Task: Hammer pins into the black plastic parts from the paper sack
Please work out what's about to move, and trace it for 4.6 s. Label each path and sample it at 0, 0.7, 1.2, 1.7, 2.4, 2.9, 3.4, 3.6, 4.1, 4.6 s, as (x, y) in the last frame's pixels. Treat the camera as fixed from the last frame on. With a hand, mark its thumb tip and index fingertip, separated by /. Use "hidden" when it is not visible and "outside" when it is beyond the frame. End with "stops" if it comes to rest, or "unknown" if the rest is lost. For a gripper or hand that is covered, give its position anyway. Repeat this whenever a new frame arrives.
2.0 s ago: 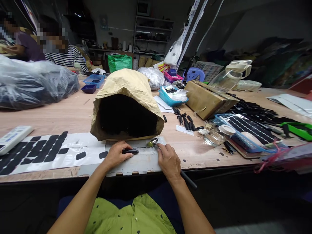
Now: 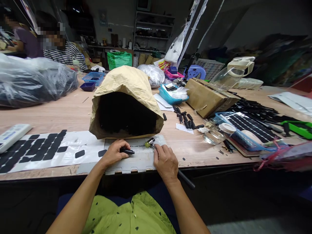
small mallet with yellow-green tip: (152, 144) (152, 144) (152, 144) (152, 145) (151, 142) (131, 148) (146, 143) (155, 143) stops
black plastic part: hidden hidden hidden hidden (130, 146) (125, 146) (130, 147) (131, 146) (147, 194) hidden
right hand: (157, 150)/(155, 145) (156, 150)/(155, 145) (157, 150)/(155, 145) (156, 150)/(155, 146) (155, 148)/(152, 142) (137, 152)/(132, 145) (150, 150)/(146, 142) (160, 148)/(157, 143) (162, 148)/(160, 142) (162, 148)/(160, 143)

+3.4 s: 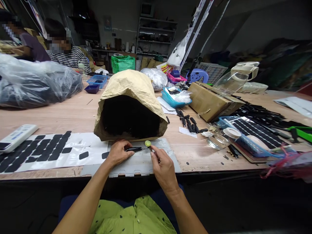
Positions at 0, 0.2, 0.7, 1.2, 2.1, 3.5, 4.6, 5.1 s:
small mallet with yellow-green tip: (150, 146) (159, 146) (159, 145) (160, 146) (160, 146) (142, 148) (156, 146) (155, 146)
black plastic part: (134, 150) (134, 149) (150, 199) hidden hidden hidden hidden hidden
left hand: (133, 152)/(132, 148) (134, 151)/(133, 148) (147, 200)/(150, 198) (141, 192)/(142, 186) (116, 123)/(113, 122) (134, 150)/(136, 147) (136, 179)/(136, 185) (146, 208)/(148, 203)
right hand: (154, 153)/(149, 145) (164, 152)/(160, 146) (166, 151)/(163, 146) (166, 151)/(163, 146) (165, 151)/(163, 146) (147, 154)/(142, 147) (161, 151)/(158, 146) (161, 151)/(158, 145)

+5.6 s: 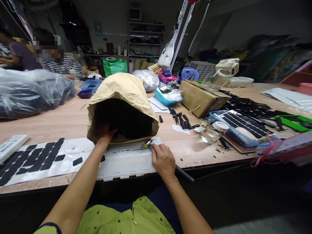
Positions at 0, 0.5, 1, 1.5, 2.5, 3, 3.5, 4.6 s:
small mallet with yellow-green tip: (149, 146) (149, 146) (143, 145) (132, 149) (147, 146) stops
black plastic part: hidden (127, 147) (128, 150) (126, 150) (129, 151) (141, 196) hidden hidden
right hand: (155, 150)/(152, 145) (155, 150)/(153, 145) (147, 151)/(143, 146) (137, 154)/(132, 148) (153, 148)/(150, 145) stops

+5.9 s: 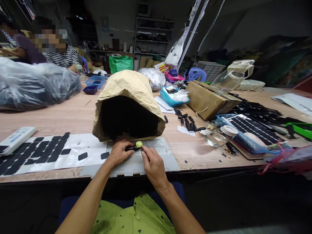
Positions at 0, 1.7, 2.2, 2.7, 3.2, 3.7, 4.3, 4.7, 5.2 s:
small mallet with yellow-green tip: (140, 147) (152, 144) (151, 144) (151, 144) (152, 145) (140, 148) (149, 145) (151, 144) (151, 144)
black plastic part: hidden hidden hidden (111, 136) (134, 148) (132, 148) (133, 149) (134, 150) (141, 206)
left hand: (133, 150)/(135, 147) (137, 181)/(135, 184) (146, 196)/(145, 197) (118, 135)/(114, 136) (134, 150)/(135, 146) (134, 150)/(137, 147) (133, 151)/(136, 147) (135, 151)/(136, 148) (143, 205)/(139, 208)
right hand: (144, 152)/(140, 145) (156, 148)/(154, 144) (156, 148)/(154, 144) (156, 148)/(154, 143) (157, 148)/(154, 143) (145, 153)/(140, 146) (153, 150)/(148, 144) (157, 147)/(153, 143) (156, 148)/(154, 143)

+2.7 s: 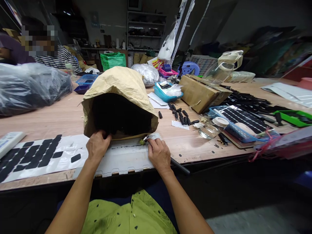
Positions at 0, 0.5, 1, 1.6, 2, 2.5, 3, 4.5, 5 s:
small mallet with yellow-green tip: (146, 141) (146, 141) (134, 145) (142, 142) (146, 141) (146, 141) (145, 140) (147, 141) (137, 144)
black plastic part: (105, 135) (128, 146) (126, 146) (128, 147) (128, 148) (137, 202) hidden hidden hidden
left hand: (112, 134)/(107, 135) (129, 148)/(129, 144) (128, 148)/(131, 145) (128, 149)/(130, 145) (129, 149)/(130, 146) (139, 201)/(135, 205) (137, 192)/(138, 184) (130, 148)/(129, 144) (129, 148)/(129, 144)
right hand: (150, 144)/(148, 140) (152, 144)/(148, 140) (138, 150)/(133, 143) (147, 146)/(142, 140) (151, 144)/(148, 139) (150, 144)/(148, 140) (150, 144)/(148, 140) (151, 144)/(151, 143) (143, 149)/(138, 143)

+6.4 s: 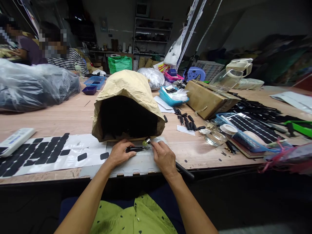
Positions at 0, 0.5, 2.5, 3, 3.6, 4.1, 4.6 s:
small mallet with yellow-green tip: (149, 144) (150, 143) (154, 142) (153, 143) (153, 143) (153, 141) (135, 148)
left hand: (135, 152)/(135, 147) (135, 156)/(135, 152) (139, 190)/(138, 184) (109, 131)/(104, 132) (129, 148)/(130, 144) (133, 149)/(135, 145) (133, 149)/(134, 146)
right hand: (155, 147)/(151, 142) (155, 147)/(153, 143) (158, 147)/(157, 144) (158, 147)/(157, 144) (157, 147)/(157, 144) (157, 145)/(155, 142) (140, 150)/(137, 147)

